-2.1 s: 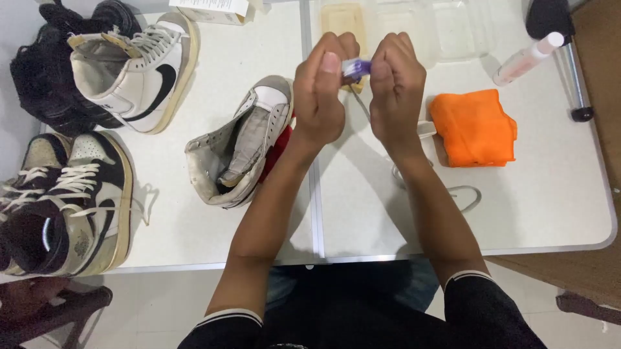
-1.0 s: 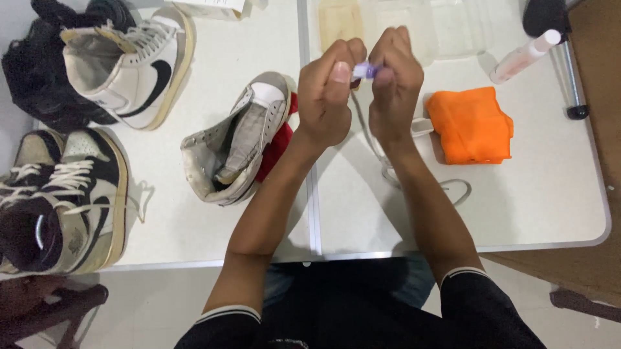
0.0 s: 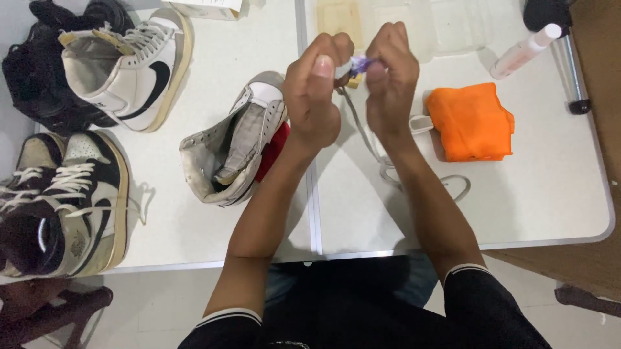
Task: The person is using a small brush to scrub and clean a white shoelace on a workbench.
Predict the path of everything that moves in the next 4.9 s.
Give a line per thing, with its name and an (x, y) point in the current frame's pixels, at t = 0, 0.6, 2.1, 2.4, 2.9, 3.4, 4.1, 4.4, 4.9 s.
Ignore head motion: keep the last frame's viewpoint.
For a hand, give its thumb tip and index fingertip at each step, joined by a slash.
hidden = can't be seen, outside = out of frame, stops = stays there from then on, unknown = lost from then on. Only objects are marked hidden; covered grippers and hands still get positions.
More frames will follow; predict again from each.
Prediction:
purple toothbrush: (362, 64) (367, 66) (361, 67) (362, 68) (368, 63) (363, 74) (401, 68) (403, 72) (416, 90)
white shoelace: (369, 143) (369, 144) (368, 144) (365, 145) (365, 147) (362, 148) (354, 144) (354, 148) (360, 141)
left hand: (324, 58)/(333, 81) (329, 61)/(331, 89) (325, 61)/(330, 83) (328, 58)/(331, 83) (333, 68)/(336, 92) (343, 58)/(346, 79) (304, 24)/(308, 64) (307, 24)/(315, 61) (352, 29)/(349, 67)
right hand: (381, 68)/(368, 75) (384, 72)/(372, 76) (373, 71)/(366, 82) (373, 70)/(370, 81) (384, 62)/(375, 76) (378, 82)/(372, 85) (353, 67)/(347, 35) (344, 62)/(354, 63) (372, 41)/(381, 49)

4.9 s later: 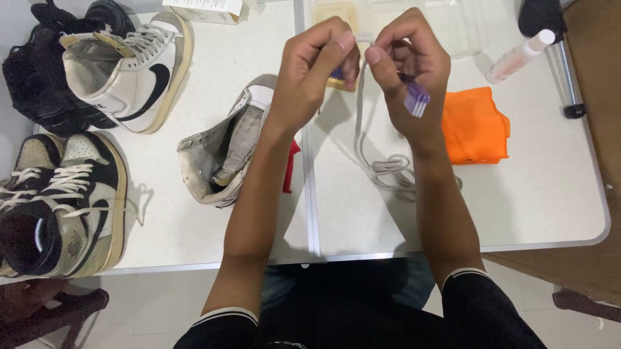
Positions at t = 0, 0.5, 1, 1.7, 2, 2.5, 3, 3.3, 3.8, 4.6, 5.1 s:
purple toothbrush: (412, 94) (422, 68) (411, 57) (425, 65) (420, 63) (422, 60) (399, 49) (368, 61) (366, 80) (347, 71) (358, 77)
white shoelace: (358, 143) (361, 143) (372, 141) (369, 137) (369, 136) (367, 137) (361, 142) (361, 146) (365, 152) (358, 153) (357, 153)
left hand: (350, 34)/(347, 70) (346, 40)/(333, 76) (297, 26)/(302, 58) (323, 18)/(326, 57) (295, 6)/(305, 48) (292, 6)/(309, 45) (287, 7)/(302, 44) (321, 32)/(335, 56) (340, 69)/(346, 89) (313, 59)/(320, 84) (326, 65)/(333, 92)
right hand: (370, 45)/(379, 53) (368, 41)/(379, 40) (349, 59)/(359, 53) (354, 53)/(364, 52) (352, 52)/(360, 52) (358, 46)/(380, 39) (382, 55)/(379, 45) (392, 42)/(374, 68) (388, 75)/(378, 89) (362, 66)/(361, 81) (379, 80)/(367, 85)

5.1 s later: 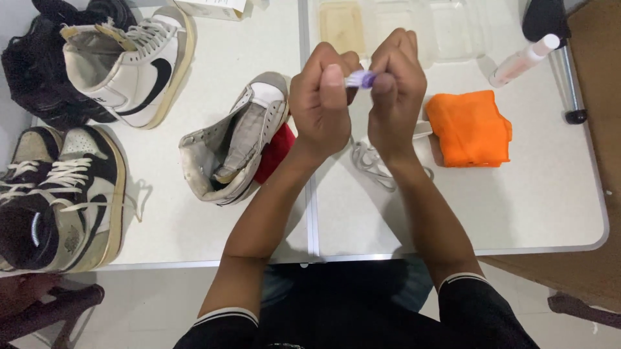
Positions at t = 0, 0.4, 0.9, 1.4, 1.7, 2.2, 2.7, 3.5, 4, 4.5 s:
purple toothbrush: (366, 80) (357, 71) (363, 83) (357, 74) (354, 73) (363, 87) (355, 72) (386, 55) (406, 81) (450, 66)
white shoelace: (363, 155) (365, 155) (362, 155) (365, 156) (365, 156) (359, 158) (355, 157) (350, 154) (356, 156) (365, 154)
left hand: (335, 66)/(341, 93) (320, 65)/(328, 87) (335, 79)/(339, 95) (320, 71)/(325, 92) (311, 75)/(320, 98) (325, 71)/(331, 89) (323, 65)/(331, 85) (294, 23)/(306, 59) (354, 28)/(347, 56) (400, 80)/(380, 102)
right hand: (389, 83)/(374, 87) (379, 58)/(371, 81) (387, 82)/(367, 95) (378, 73)/(364, 87) (373, 69)/(363, 85) (382, 90)/(366, 94) (373, 68)/(369, 83) (402, 63)/(364, 65) (362, 57)/(368, 57) (386, 41)/(393, 47)

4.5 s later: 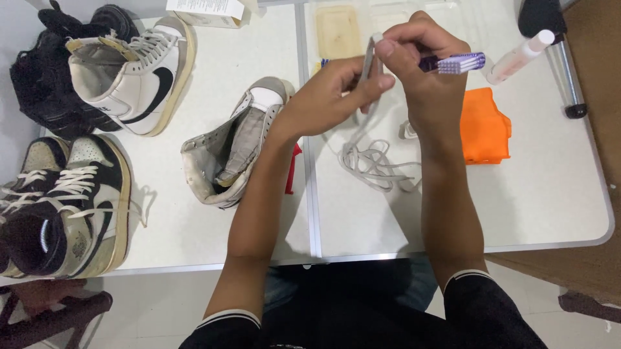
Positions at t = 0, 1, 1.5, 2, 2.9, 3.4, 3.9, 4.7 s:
purple toothbrush: (441, 64) (455, 83) (415, 93) (382, 94) (401, 37) (384, 43) (372, 52) (365, 52)
white shoelace: (361, 153) (368, 150) (362, 156) (356, 147) (355, 148) (352, 145) (350, 147) (347, 145)
left hand: (392, 79)/(374, 102) (372, 86)/(389, 96) (326, 25)/(328, 55) (328, 43)/(323, 63) (319, 22)/(319, 54) (337, 36)/(340, 65) (338, 56)/(342, 79) (334, 44)/(351, 54)
right hand: (377, 41)/(385, 47) (401, 59)/(398, 87) (362, 79)/(381, 86) (339, 87)/(370, 79) (413, 35)/(377, 58) (417, 32)/(395, 69) (389, 39)/(384, 71) (379, 40)/(377, 74)

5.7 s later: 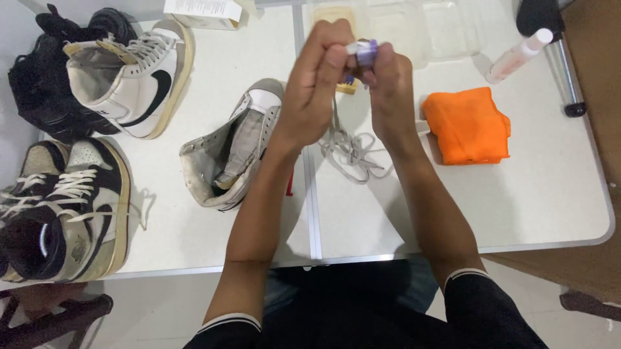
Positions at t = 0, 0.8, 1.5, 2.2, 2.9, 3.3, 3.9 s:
purple toothbrush: (367, 54) (361, 62) (370, 54) (366, 60) (373, 53) (409, 43) (422, 53)
left hand: (341, 50)/(355, 58) (326, 50)/(343, 65) (344, 54)/(364, 57) (342, 46)/(356, 55) (348, 45)/(362, 61) (326, 28)/(328, 54) (350, 62)/(341, 88)
right hand: (386, 43)/(373, 85) (378, 58)/(340, 85) (387, 48)/(351, 76) (385, 50)/(375, 90) (390, 41)/(380, 79) (439, 59)/(374, 51) (385, 33)/(384, 41)

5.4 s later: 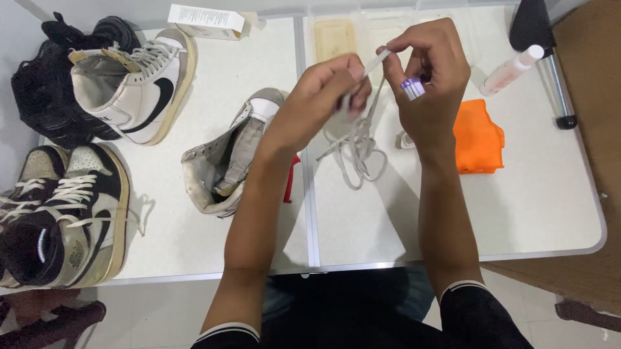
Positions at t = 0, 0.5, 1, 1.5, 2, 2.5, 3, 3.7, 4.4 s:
purple toothbrush: (412, 87) (425, 91) (385, 104) (411, 88) (382, 77) (374, 75) (386, 63) (383, 84) (419, 51)
white shoelace: (357, 138) (364, 137) (352, 141) (350, 145) (339, 145) (341, 146) (349, 150) (347, 155) (337, 146)
left hand: (361, 71)/(353, 96) (335, 53)/(338, 79) (299, 31)/(315, 56) (294, 48)/(299, 76) (344, 58)/(345, 82) (354, 70)/(355, 89) (357, 82)/(351, 101) (362, 82)/(368, 98) (329, 56)/(328, 83)
right hand: (395, 51)/(393, 50) (393, 43)/(400, 50) (347, 72)/(364, 77) (359, 94)/(376, 78) (410, 75)/(387, 87) (392, 62)/(381, 85) (404, 50)/(388, 75) (405, 86)/(384, 92) (427, 55)/(419, 45)

